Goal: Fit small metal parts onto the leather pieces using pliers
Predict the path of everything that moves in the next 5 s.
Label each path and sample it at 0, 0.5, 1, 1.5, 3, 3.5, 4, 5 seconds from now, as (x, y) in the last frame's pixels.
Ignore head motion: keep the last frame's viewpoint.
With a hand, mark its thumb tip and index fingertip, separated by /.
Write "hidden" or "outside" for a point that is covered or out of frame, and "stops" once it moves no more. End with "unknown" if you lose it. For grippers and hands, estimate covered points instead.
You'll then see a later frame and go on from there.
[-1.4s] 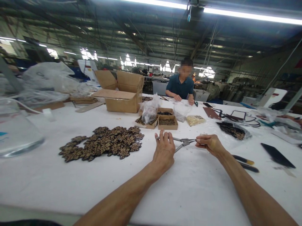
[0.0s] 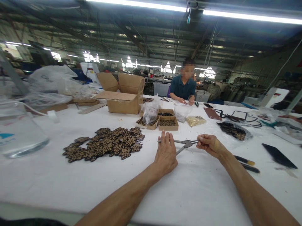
small metal ring: (198, 141) (196, 142) (197, 140) (197, 141) (195, 140) (193, 141) stops
left hand: (171, 160)/(172, 135) (171, 160)/(171, 138) (171, 159)/(170, 134) (171, 160)/(170, 135) (168, 154)/(170, 139) (168, 153)/(172, 139) (168, 153)/(171, 139) (168, 156)/(171, 141)
right hand: (200, 139)/(200, 140) (199, 138)/(199, 140) (200, 138)/(199, 139) (200, 138)/(199, 139) (199, 139)/(198, 138) (197, 141)/(195, 139) (195, 144)/(192, 138) (194, 143)/(192, 138)

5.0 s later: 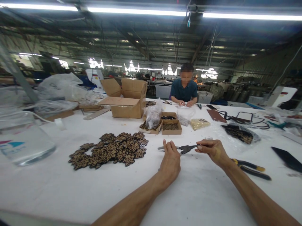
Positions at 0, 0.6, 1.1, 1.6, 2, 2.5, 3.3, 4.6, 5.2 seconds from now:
left hand: (173, 162)/(176, 146) (173, 162)/(176, 150) (172, 159)/(175, 152) (172, 160)/(175, 151) (173, 161)/(175, 151) (172, 162)/(175, 150) stops

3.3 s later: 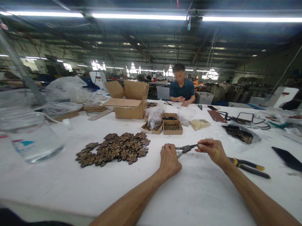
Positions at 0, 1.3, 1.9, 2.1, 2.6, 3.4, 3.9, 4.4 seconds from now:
right hand: (200, 146)/(199, 144) (200, 147)/(199, 143) (199, 149)/(198, 147) (199, 149)/(198, 148) (200, 152)/(198, 151) (200, 148)/(198, 144) stops

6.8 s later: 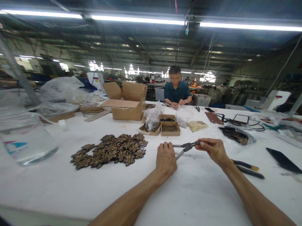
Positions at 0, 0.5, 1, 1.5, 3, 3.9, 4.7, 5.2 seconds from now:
grey metal ring pliers: (184, 148) (184, 148) (183, 149) (183, 148) (178, 147) (171, 141) (183, 149) (183, 148)
small metal ring: hidden hidden hidden hidden hidden (208, 145) (205, 140) (200, 140)
left hand: (170, 160)/(172, 148) (170, 160)/(173, 148) (170, 160)/(173, 150) (170, 161)/(173, 151) (170, 157)/(169, 151) (165, 152)/(165, 150) (171, 160)/(173, 151) (171, 160)/(173, 151)
right hand: (202, 144)/(199, 140) (202, 145)/(200, 140) (202, 145)/(200, 141) (202, 145)/(200, 140) (197, 150)/(197, 147) (210, 148)/(208, 148) (207, 141)/(207, 140) (203, 142)/(201, 139)

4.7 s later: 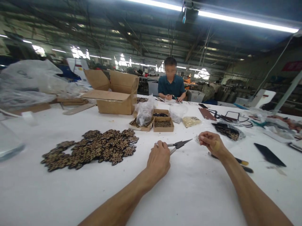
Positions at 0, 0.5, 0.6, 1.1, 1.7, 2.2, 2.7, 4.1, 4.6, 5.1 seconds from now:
small metal ring: (199, 137) (194, 137) (194, 138) (193, 140) (193, 143) (193, 143) (193, 143) (193, 142) stops
left hand: (163, 158)/(166, 149) (163, 159)/(166, 149) (163, 160)/(166, 149) (162, 159)/(166, 149) (162, 159)/(167, 149) (163, 160)/(168, 151) (164, 162)/(168, 152) (164, 162)/(169, 153) (162, 161)/(168, 146) (161, 162)/(166, 141)
right hand: (202, 138)/(201, 137) (198, 140)/(195, 137) (197, 140)/(195, 137) (196, 141)/(195, 138) (197, 144)/(195, 141) (198, 144)/(194, 141) (198, 144)/(194, 141) (197, 144)/(194, 140) (196, 141)/(193, 138) (196, 141)/(194, 137)

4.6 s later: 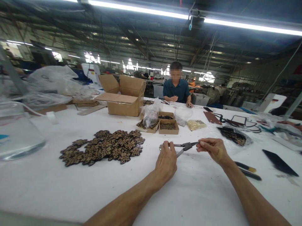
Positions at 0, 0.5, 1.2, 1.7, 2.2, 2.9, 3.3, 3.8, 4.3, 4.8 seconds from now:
left hand: (168, 161)/(174, 147) (167, 162)/(172, 142) (166, 156)/(172, 140) (165, 150)/(171, 137) (165, 152)/(171, 137) (167, 157)/(172, 140) (167, 158)/(172, 142) (168, 160)/(171, 146) (167, 160)/(172, 147) (168, 161)/(171, 149)

